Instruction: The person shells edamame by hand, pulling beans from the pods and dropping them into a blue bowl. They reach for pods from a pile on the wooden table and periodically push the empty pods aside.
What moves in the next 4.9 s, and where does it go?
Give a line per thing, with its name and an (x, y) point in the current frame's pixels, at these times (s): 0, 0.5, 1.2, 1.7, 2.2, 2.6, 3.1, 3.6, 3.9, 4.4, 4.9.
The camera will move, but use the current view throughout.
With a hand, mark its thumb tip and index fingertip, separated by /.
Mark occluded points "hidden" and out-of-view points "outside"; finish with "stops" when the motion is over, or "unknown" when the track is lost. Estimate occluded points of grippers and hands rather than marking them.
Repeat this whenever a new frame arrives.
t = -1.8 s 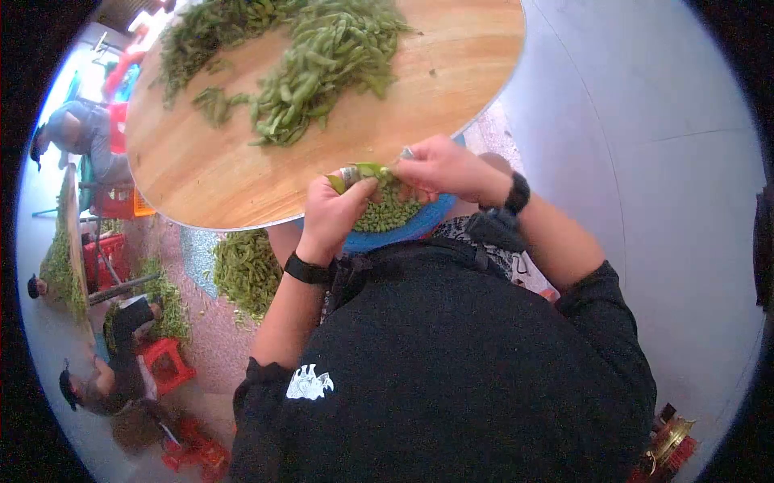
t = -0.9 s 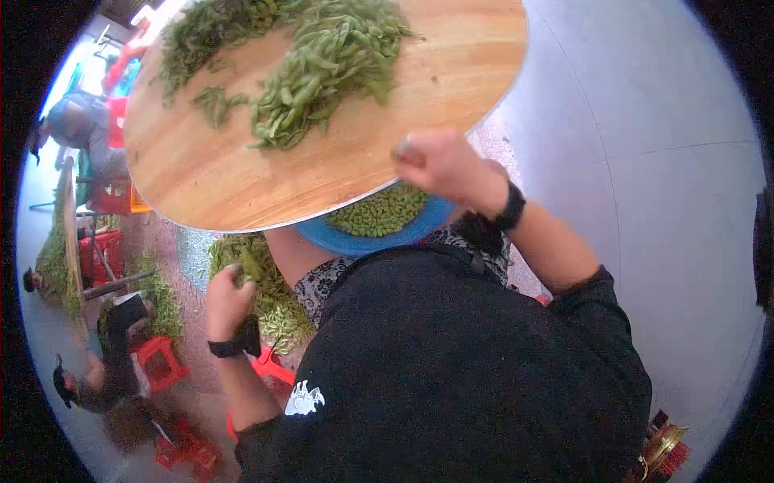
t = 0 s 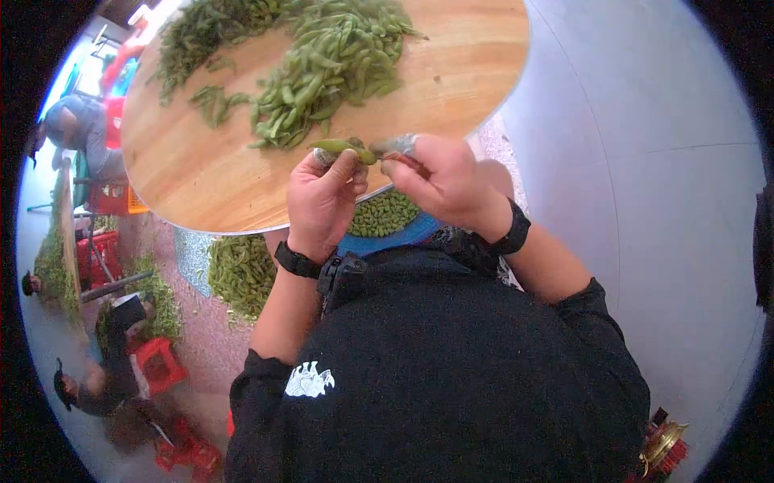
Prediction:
green edamame pod: (346, 150) (343, 163) (339, 162) (342, 169) (349, 180) (339, 174) (336, 185) (339, 190) (337, 188) (353, 191) (346, 188)
small red shelling blade: (402, 158) (399, 164) (394, 169) (388, 178) hidden hidden hidden (370, 190) (369, 188) (389, 178) (370, 193)
left hand: (349, 156)/(352, 149) (355, 170)/(356, 159) (323, 159)/(333, 149) (333, 165)/(338, 159) (333, 173)/(339, 165) (340, 171)/(342, 161) (336, 186)/(345, 186) (343, 198)/(346, 205) (339, 191)/(344, 196) (344, 197)/(347, 183) (342, 193)/(344, 185)
right hand: (393, 163)/(401, 163) (384, 172)/(392, 175) (381, 171)/(393, 171) (375, 185)/(387, 182) (362, 188)/(377, 204) (367, 180)/(379, 180) (365, 194)/(360, 177) (363, 203)/(367, 191) (351, 194)/(369, 184) (372, 197)/(378, 178) (360, 196)/(377, 188)

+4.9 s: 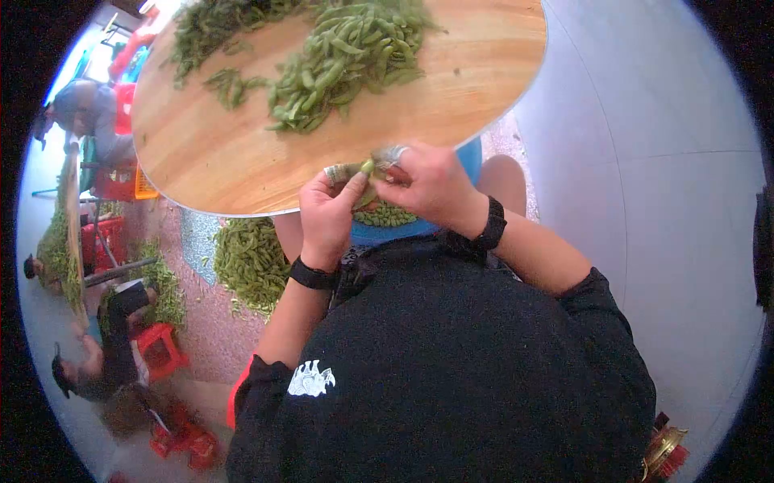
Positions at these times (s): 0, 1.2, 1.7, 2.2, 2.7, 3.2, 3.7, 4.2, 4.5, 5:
green edamame pod: hidden (362, 146) (382, 156) (393, 171) (393, 176) (233, 255) hidden hidden hidden hidden
green edamame pod: hidden hidden hidden hidden hidden hidden (417, 98) (393, 146) (402, 165) (397, 174)
small red shelling blade: (391, 175) (398, 144) (420, 161) (417, 161) (414, 160) (432, 127) (448, 97) (429, 150) (423, 153) (414, 158)
left hand: (361, 175)/(364, 167) (354, 155)/(360, 141) (361, 149)/(368, 144) (366, 166)/(365, 158) (382, 192)/(385, 180) (239, 260)/(235, 244) (368, 157)/(373, 143) (369, 141)/(377, 139) (383, 163)/(383, 155) (387, 194)/(386, 181)
right hand: (381, 177)/(398, 170) (385, 155)/(405, 147) (406, 164)/(420, 165) (409, 166)/(413, 184) (399, 177)/(405, 185) (406, 121)/(422, 108) (439, 98)/(451, 102) (418, 154)/(431, 156) (418, 158)/(424, 173) (401, 179)/(403, 185)

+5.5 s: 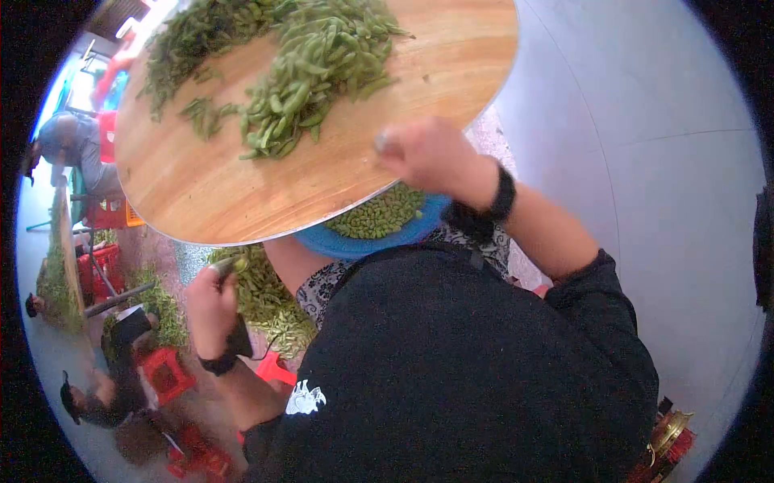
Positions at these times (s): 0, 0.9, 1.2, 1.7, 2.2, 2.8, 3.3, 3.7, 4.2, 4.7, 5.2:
green edamame pod: (377, 86) (348, 157) (347, 160) (353, 170) (348, 182) (346, 190) (339, 200) hidden hidden hidden hidden
green edamame pod: hidden hidden hidden hidden hidden hidden hidden hidden (338, 146) (341, 157) (352, 185)
small red shelling blade: hidden hidden (397, 166) hidden hidden hidden (391, 197) (390, 176) (388, 146) (393, 167) hidden
left hand: (236, 284)/(227, 268) (314, 161)/(329, 149) (314, 164)/(326, 154) (335, 177)/(332, 159) (359, 190)/(357, 179) (360, 204)/(362, 206) (333, 199)/(339, 204) (206, 272)/(186, 258) (343, 151)/(351, 145) (331, 157)/(342, 147) (350, 185)/(353, 171)
right hand: (382, 163)/(392, 152) (386, 167)/(388, 170) (380, 172)/(387, 169) (378, 174)/(386, 181) (379, 173)/(383, 189) (365, 222)/(350, 193) (380, 217)/(376, 197) (385, 74)/(392, 69) (369, 158)/(388, 148) (378, 173)/(394, 170) (381, 185)/(382, 197)

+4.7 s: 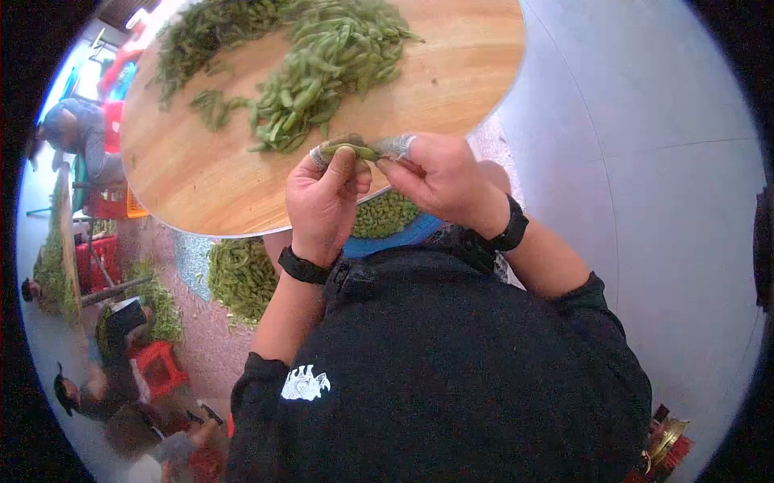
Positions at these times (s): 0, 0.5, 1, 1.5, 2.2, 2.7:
green edamame pod: (352, 151) (362, 179) (364, 175) (352, 177) (366, 188) (369, 178)
small red shelling blade: (403, 163) hidden hidden hidden (390, 174) (401, 160)
left hand: (342, 150)/(353, 141) (360, 178)/(363, 166) (370, 182)/(369, 166) (353, 188)/(355, 196) (366, 199)/(361, 198) (370, 191)/(369, 191)
right hand: (388, 168)/(403, 166) (390, 179)/(390, 192) (386, 168)/(393, 184) (374, 201)/(366, 186) (379, 194)/(396, 176) (383, 178)/(385, 159)

